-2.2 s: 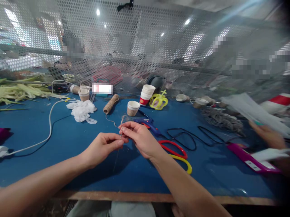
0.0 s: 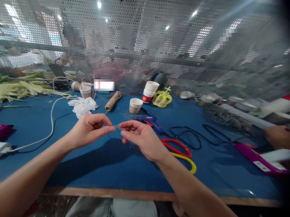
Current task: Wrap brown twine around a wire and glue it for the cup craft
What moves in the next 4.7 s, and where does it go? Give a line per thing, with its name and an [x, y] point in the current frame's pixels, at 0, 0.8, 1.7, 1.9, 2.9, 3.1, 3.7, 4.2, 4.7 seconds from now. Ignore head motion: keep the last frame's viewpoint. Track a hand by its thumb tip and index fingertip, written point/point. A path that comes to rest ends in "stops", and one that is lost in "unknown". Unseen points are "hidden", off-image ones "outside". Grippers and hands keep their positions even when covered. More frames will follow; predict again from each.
thin metal wire, partly twine-wrapped: [117, 127] [117, 129] [118, 131] [118, 132] [119, 129] [120, 129] [118, 135] [120, 131] [118, 140]
left hand: [114, 130]/[110, 130] [113, 126]/[109, 127] [113, 126]/[110, 127] [113, 126]/[111, 126] [114, 129]/[110, 131] [115, 133]/[111, 135] [115, 130]/[112, 132] [116, 134]/[115, 137] [115, 136]/[114, 138]
right hand: [120, 133]/[119, 127] [121, 133]/[119, 132] [120, 134]/[120, 137] [121, 136]/[120, 138] [124, 132]/[123, 136] [124, 132]/[122, 135] [122, 137]/[119, 141] [124, 133]/[123, 137] [121, 142]/[120, 148]

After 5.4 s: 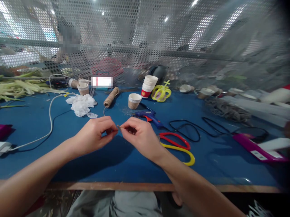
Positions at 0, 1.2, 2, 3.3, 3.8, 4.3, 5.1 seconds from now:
left hand: [114, 131]/[115, 134] [115, 132]/[114, 136] [116, 132]/[116, 136] [116, 126]/[116, 128] [115, 127]/[116, 129] [115, 126]/[113, 128] [117, 126]/[114, 128]
right hand: [123, 129]/[121, 134] [122, 133]/[120, 138] [123, 128]/[121, 132] [123, 127]/[120, 127] [124, 129]/[118, 132] [120, 130]/[117, 131] [119, 128]/[118, 129]

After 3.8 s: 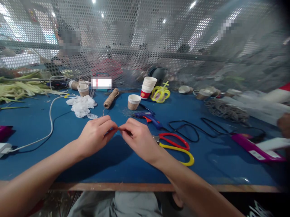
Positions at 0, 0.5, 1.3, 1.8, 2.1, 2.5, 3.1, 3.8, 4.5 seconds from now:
thin metal wire, partly twine-wrapped: [119, 128] [117, 128] [119, 126] [117, 128] [116, 128] [117, 126] [114, 144] [117, 130] [111, 138]
left hand: [116, 128]/[116, 130] [115, 126]/[113, 129] [118, 127]/[114, 129] [116, 125]/[110, 129] [115, 124]/[110, 127] [118, 128]/[114, 128] [120, 136]/[118, 138] [116, 127]/[116, 130] [117, 133]/[115, 133]
right hand: [124, 130]/[118, 133] [120, 131]/[117, 132] [119, 129]/[118, 130] [116, 133]/[116, 132] [115, 133]/[117, 133] [114, 133]/[118, 133] [120, 132]/[119, 134] [119, 126]/[120, 130] [118, 128]/[120, 132]

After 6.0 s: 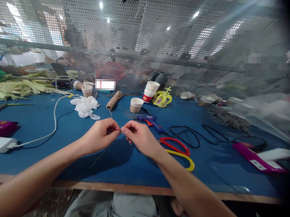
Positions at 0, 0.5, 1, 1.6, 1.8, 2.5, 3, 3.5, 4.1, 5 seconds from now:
thin metal wire, partly twine-wrapped: [115, 139] [115, 138] [122, 140] [119, 142] [120, 142] [119, 143] [119, 146] [120, 144] [118, 139] [118, 139]
left hand: [120, 131]/[117, 135] [121, 133]/[119, 135] [130, 130]/[123, 132] [127, 131]/[121, 134] [128, 132]/[121, 135] [127, 131]/[122, 135] [127, 135]/[123, 139] [128, 133]/[123, 137] [125, 130]/[121, 135] [125, 130]/[122, 134]
right hand: [121, 128]/[123, 133] [122, 127]/[124, 132] [130, 120]/[124, 123] [126, 122]/[124, 128] [125, 126]/[125, 130] [124, 127]/[124, 130] [125, 130]/[126, 133] [126, 127]/[127, 130] [127, 123]/[128, 130] [127, 122]/[126, 128]

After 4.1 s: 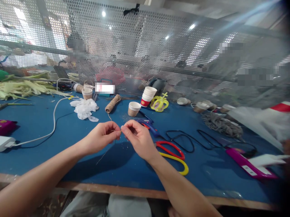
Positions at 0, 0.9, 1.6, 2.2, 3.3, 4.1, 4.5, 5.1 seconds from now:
right hand: [124, 125]/[124, 132] [124, 124]/[123, 130] [120, 130]/[122, 131] [120, 129]/[123, 130] [121, 129]/[123, 133] [117, 132]/[120, 135] [120, 129]/[121, 131] [118, 130]/[121, 134]

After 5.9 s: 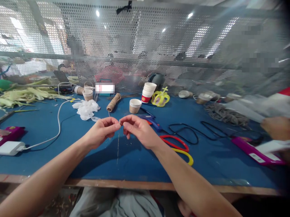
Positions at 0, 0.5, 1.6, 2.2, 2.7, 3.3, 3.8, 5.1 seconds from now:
thin metal wire, partly twine-wrapped: [119, 135] [118, 140] [116, 140] [117, 142] [117, 141] [115, 141] [118, 142] [121, 133]
brown twine strand: [109, 115] [111, 119] [110, 119] [109, 119] [110, 119] [109, 119] [109, 119] [115, 118]
left hand: [122, 126]/[117, 128] [123, 132]/[120, 135] [123, 134]/[118, 135] [122, 135]/[119, 136] [124, 132]/[119, 134] [123, 134]/[117, 137] [125, 133]/[119, 137] [118, 124]/[116, 126]
right hand: [122, 125]/[119, 124] [123, 127]/[125, 130] [121, 127]/[120, 129] [120, 127]/[125, 132] [120, 127]/[126, 132] [120, 127]/[127, 133] [120, 125]/[126, 131] [118, 130]/[121, 130]

